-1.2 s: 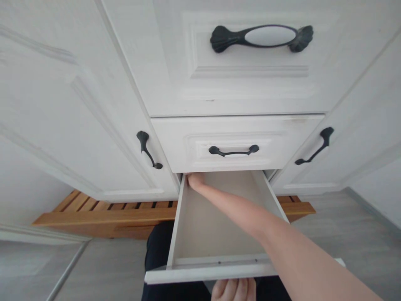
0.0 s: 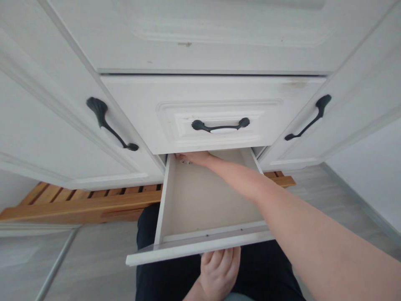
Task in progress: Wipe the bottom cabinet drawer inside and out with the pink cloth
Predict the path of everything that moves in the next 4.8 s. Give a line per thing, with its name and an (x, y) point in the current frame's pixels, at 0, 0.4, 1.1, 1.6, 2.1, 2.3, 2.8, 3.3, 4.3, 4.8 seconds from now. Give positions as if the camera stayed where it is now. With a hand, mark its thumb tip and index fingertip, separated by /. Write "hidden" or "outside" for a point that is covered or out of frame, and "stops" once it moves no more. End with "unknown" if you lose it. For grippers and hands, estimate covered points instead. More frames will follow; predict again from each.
pink cloth: (184, 160) (220, 156) (248, 166) (231, 180) (179, 160) (175, 187) (183, 186) (195, 169) (224, 196) (244, 214)
right hand: (184, 155)/(179, 155) (224, 154)/(216, 153) (247, 173)/(245, 177) (235, 186)/(232, 184) (180, 155)/(178, 155) (181, 190)/(181, 188) (188, 185)/(185, 186) (198, 173)/(196, 172) unknown

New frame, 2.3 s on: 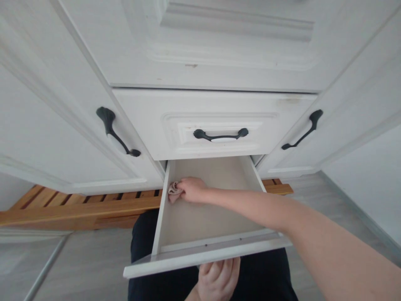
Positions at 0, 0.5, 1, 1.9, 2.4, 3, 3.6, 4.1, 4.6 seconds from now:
pink cloth: (175, 192) (183, 191) (194, 175) (223, 202) (243, 222) (158, 239) (228, 221) (245, 221) (136, 252)
right hand: (180, 196)/(180, 194) (188, 191)/(185, 192) (198, 179)/(196, 178) unknown

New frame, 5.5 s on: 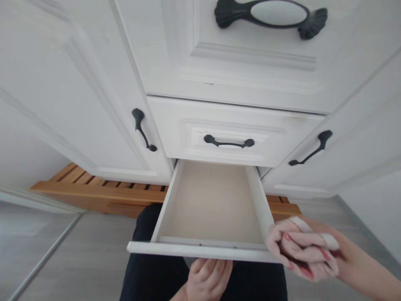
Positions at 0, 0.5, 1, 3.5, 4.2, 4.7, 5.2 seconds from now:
pink cloth: (128, 249) (121, 259) (234, 251) (165, 170) (241, 182) (226, 196) (175, 176)
white drawer with black handle: (213, 216) (218, 218) hidden (217, 178) stops

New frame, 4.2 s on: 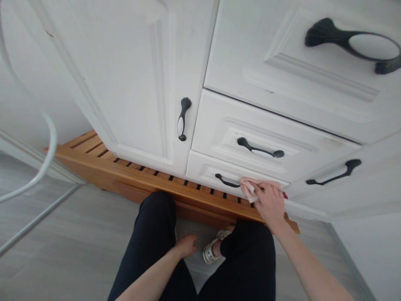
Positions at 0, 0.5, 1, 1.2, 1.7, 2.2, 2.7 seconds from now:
pink cloth: (254, 189) (240, 199) (191, 168) (193, 178) (201, 187) (253, 201) (276, 195)
left hand: (199, 247)/(196, 243) (200, 249)/(198, 245) (200, 247)/(198, 243) (201, 247)/(199, 243) (197, 250)/(197, 244) (196, 252)/(195, 247) (191, 253)/(193, 250)
right hand: (257, 193)/(251, 184) (249, 201)/(240, 190) (191, 175)/(183, 167) (194, 183)/(187, 178) (199, 188)/(197, 186) (252, 203)/(245, 200) (278, 202)/(269, 191)

